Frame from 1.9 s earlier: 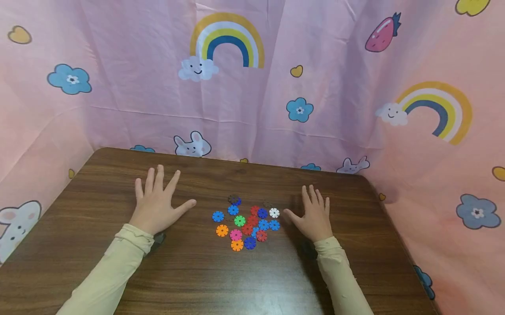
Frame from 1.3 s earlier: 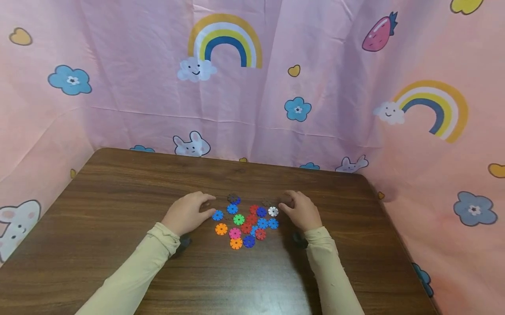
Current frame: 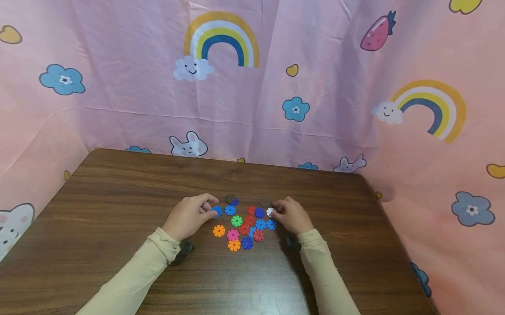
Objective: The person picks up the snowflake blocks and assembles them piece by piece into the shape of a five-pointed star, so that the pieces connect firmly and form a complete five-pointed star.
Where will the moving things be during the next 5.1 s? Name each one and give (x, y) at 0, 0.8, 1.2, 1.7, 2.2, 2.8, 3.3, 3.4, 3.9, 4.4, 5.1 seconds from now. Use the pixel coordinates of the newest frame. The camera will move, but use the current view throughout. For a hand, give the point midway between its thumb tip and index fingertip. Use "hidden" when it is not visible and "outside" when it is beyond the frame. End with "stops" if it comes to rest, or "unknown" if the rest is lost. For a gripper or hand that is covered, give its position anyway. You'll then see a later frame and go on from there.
light blue snowflake block: (216, 211) (225, 204) (225, 201) (228, 205) (230, 206) (232, 207) (233, 208) (233, 209) stops
white snowflake block: (270, 212) (273, 212) (270, 200) (259, 198) (256, 199) (249, 205) (246, 208) (246, 208) (245, 209) (244, 213) (243, 213)
left hand: (210, 209) (219, 205) (219, 203) (221, 206) (222, 207) (224, 211) (225, 214) stops
right hand: (263, 209) (268, 211) (263, 204) (253, 200) (248, 203) (242, 208) (240, 209) (240, 209) (239, 211) (237, 214) (236, 213)

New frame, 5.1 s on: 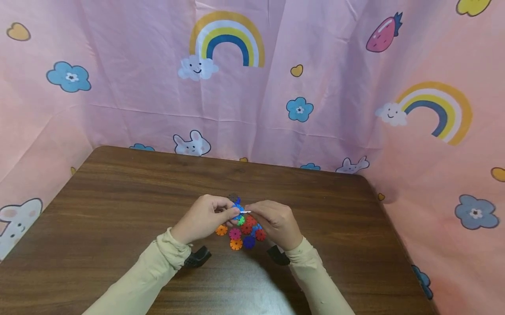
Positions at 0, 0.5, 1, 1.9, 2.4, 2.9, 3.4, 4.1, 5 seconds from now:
white snowflake block: (245, 212) (244, 215) (245, 205) (245, 201) (243, 199) (243, 198) (244, 199) (246, 203) (246, 203)
dark blue snowflake block: (262, 212) (262, 212) (262, 212) (264, 212) (257, 204) (257, 203) (253, 205) (250, 210) (249, 211)
right hand: (238, 211) (239, 213) (258, 209) (257, 213) (251, 205) (251, 204) (247, 206) (242, 211) (241, 212)

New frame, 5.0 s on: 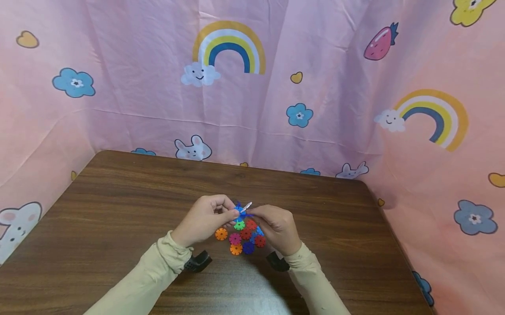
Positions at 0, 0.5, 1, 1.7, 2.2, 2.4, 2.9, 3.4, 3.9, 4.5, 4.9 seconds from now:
light blue snowflake block: (240, 213) (241, 211) (239, 208) (212, 203) (208, 204) (208, 206) (207, 203) (207, 203) (204, 202) stops
white snowflake block: (246, 207) (248, 205) (245, 201) (217, 196) (212, 197) (213, 199) (213, 200) (213, 202) (207, 195) (201, 195) (201, 195)
dark blue snowflake block: (249, 214) (250, 212) (248, 209) (220, 202) (214, 202) (214, 205) (213, 206) (213, 208) (210, 200) stops
left hand: (229, 214) (231, 213) (229, 210) (203, 204) (199, 205) (198, 206) (195, 204) (196, 204) (192, 204) (208, 211) (213, 230)
right hand: (241, 215) (242, 213) (246, 209) (256, 205) (259, 207) (259, 208) stops

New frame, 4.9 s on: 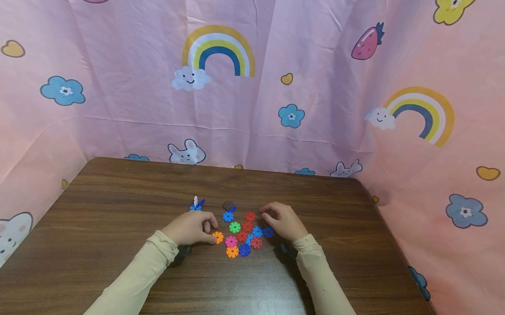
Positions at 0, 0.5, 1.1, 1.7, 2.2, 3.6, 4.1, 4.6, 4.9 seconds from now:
orange snowflake block: (218, 237) (218, 236) (216, 222) (217, 212) (219, 215) (222, 219) (225, 221) (228, 217) (229, 216)
red snowflake block: (247, 227) (247, 227) (247, 227) (247, 227) (247, 227) (247, 227) (251, 226) (250, 215) (249, 211)
left hand: (209, 234) (211, 233) (207, 223) (210, 214) (212, 217) (216, 220) (218, 221) stops
right hand: (254, 214) (253, 215) (253, 215) (245, 219) (240, 225) (240, 226) (244, 227) (241, 217) (240, 212)

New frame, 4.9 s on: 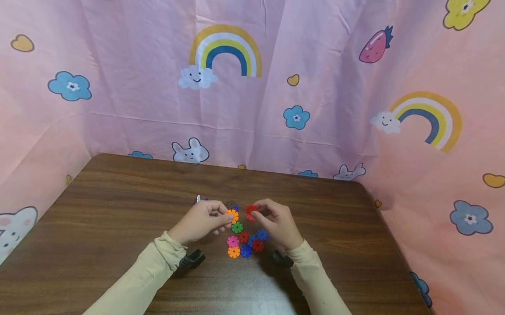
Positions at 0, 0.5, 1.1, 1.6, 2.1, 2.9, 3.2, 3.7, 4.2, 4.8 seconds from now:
red snowflake block: (252, 212) (247, 215) (243, 216) (242, 215) (241, 215) (247, 212) (244, 214) (242, 215) (246, 212) (247, 212)
right hand: (243, 212) (238, 219) (236, 218) (235, 218) (233, 218) (237, 214) (234, 217) (233, 218) (237, 215) (238, 215)

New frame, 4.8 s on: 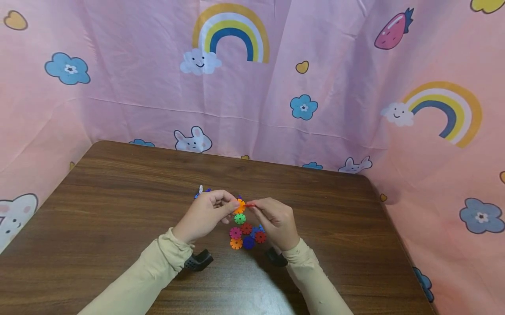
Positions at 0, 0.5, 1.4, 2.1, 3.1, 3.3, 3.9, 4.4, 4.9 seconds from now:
red snowflake block: (250, 204) (248, 206) (243, 200) (243, 198) stops
red snowflake block: hidden hidden (254, 208) (258, 212) (251, 206) (250, 206) stops
right hand: (241, 207) (237, 210) (244, 208) (251, 211) (240, 210) (240, 209) (239, 199) stops

